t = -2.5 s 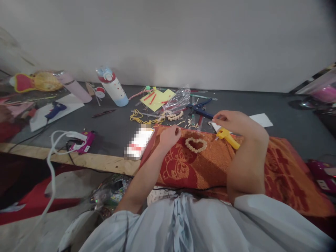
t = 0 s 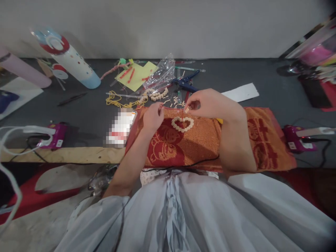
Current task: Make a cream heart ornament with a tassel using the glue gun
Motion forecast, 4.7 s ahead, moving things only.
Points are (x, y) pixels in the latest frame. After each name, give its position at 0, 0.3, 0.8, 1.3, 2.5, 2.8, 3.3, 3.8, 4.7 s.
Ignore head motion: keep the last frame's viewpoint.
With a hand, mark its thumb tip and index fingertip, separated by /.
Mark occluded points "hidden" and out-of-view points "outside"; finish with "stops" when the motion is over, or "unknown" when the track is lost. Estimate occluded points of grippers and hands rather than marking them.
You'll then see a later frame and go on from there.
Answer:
small cream cylindrical bead piece: (187, 110) (187, 131) (183, 136) (184, 137) (183, 134) (185, 134) (183, 130) (166, 128) (164, 131)
left hand: (162, 109)/(163, 105) (161, 109)/(163, 105) (163, 108)/(164, 107) (168, 112)/(171, 110) (182, 128)/(182, 127) (182, 129)/(182, 129) (172, 121)/(173, 120) (151, 132)/(151, 129) (152, 140)/(150, 138)
right hand: (189, 111)/(187, 112) (189, 132)/(187, 133) (183, 138)/(184, 139) (183, 138)/(184, 140) (184, 135)/(183, 136) (184, 136)/(184, 136) (181, 134)/(181, 130) (164, 133)/(165, 130) (162, 136)/(162, 132)

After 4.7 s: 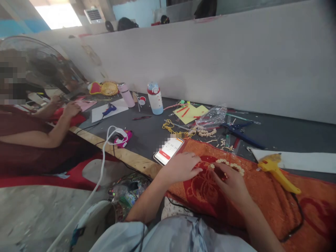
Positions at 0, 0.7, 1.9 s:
small cream cylindrical bead piece: (213, 166) (218, 167) (219, 168)
left hand: (202, 170)/(198, 167) (208, 169)/(204, 168) (190, 152)/(190, 155)
right hand: (211, 170)/(209, 166) (218, 171)/(215, 166) (219, 171)/(215, 166)

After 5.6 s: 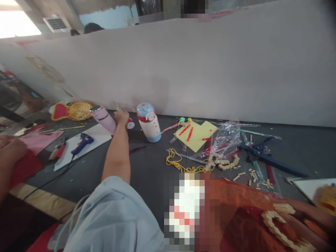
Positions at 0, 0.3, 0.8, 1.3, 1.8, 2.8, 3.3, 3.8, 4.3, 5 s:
small cream cylindrical bead piece: hidden hidden (250, 167) (260, 207) outside (277, 223) (274, 211) (275, 209) (282, 219) outside
cream tassel: hidden (117, 99) (141, 92) (223, 172) (235, 226) (239, 203) (240, 205) (243, 207) (246, 208) hidden
long clear plastic sleeve: hidden (116, 95) (141, 90) (200, 184) (210, 228) (217, 205) (225, 203) (227, 206) (230, 210) (207, 189)

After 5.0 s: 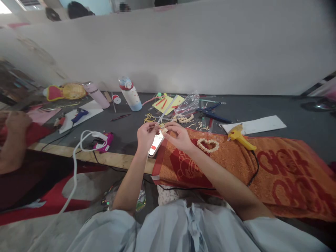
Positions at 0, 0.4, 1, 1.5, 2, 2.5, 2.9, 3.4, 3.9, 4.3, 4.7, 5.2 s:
small cream cylindrical bead piece: (164, 131) (163, 134) (178, 132) (196, 133) (207, 132) (216, 129) (218, 129) (223, 135) (231, 142) stops
cream tassel: hidden hidden hidden (191, 130) (199, 132) (200, 133) (204, 138) (210, 143) (212, 149) (216, 153) (223, 160) (225, 162)
long clear plastic sleeve: (158, 123) (150, 116) (137, 117) (134, 125) stops
left hand: (160, 125)/(158, 124) (149, 120)/(149, 122) (138, 120)/(136, 119) (198, 125)/(196, 128) (200, 123)/(196, 125) (198, 124)/(193, 124) (204, 128)/(198, 129) (211, 138)/(205, 139) (210, 138)/(204, 139) (214, 144)/(208, 144) (210, 156)/(210, 158) (209, 157)/(208, 158)
right hand: (162, 133)/(162, 133) (161, 136)/(161, 136) (176, 135)/(175, 135) (193, 136)/(192, 136) (205, 136)/(204, 138) (213, 132)/(215, 135) (218, 132)/(218, 132) (225, 140)/(221, 139) (212, 150)/(217, 158) (219, 160)/(227, 168) (233, 165)/(235, 170) (229, 141)/(227, 141)

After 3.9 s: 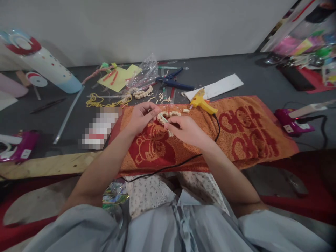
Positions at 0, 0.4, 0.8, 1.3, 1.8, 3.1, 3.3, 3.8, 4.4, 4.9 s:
small cream cylindrical bead piece: (186, 111) (186, 111) (186, 111) (187, 110) (179, 120) (173, 132) stops
cream tassel: (166, 124) (173, 127) (183, 133) (186, 135) (186, 135) hidden hidden hidden (178, 133) (174, 145)
left hand: (160, 110)/(158, 114) (168, 117)/(164, 119) (169, 133)/(170, 135) (168, 134)/(169, 136) (165, 132)/(164, 134) (171, 134)/(172, 132) (172, 134)/(170, 132) (172, 135)/(167, 133) stops
right hand: (166, 125)/(172, 133) (178, 134)/(186, 142) (193, 136)/(196, 141) (189, 111)/(189, 112) (180, 123)/(179, 123) (173, 135)/(172, 134) (172, 135)/(171, 133) (174, 134)/(170, 134) (181, 135)/(182, 136) (174, 148)/(176, 148)

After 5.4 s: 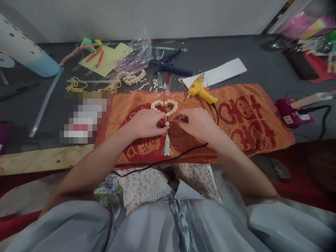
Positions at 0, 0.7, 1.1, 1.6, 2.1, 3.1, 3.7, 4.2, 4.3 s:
left hand: (166, 127)/(162, 125) (164, 128)/(158, 126) (165, 127)/(159, 127) (164, 128)/(157, 127) (160, 124)/(163, 124) (156, 123)/(157, 124) (154, 119)/(155, 121) (160, 124)/(161, 122) (163, 127)/(162, 124)
right hand: (177, 121)/(175, 122) (169, 119)/(166, 121) (173, 117)/(168, 117) (168, 127)/(168, 125) (170, 124)/(170, 123) (168, 127)/(168, 127) stops

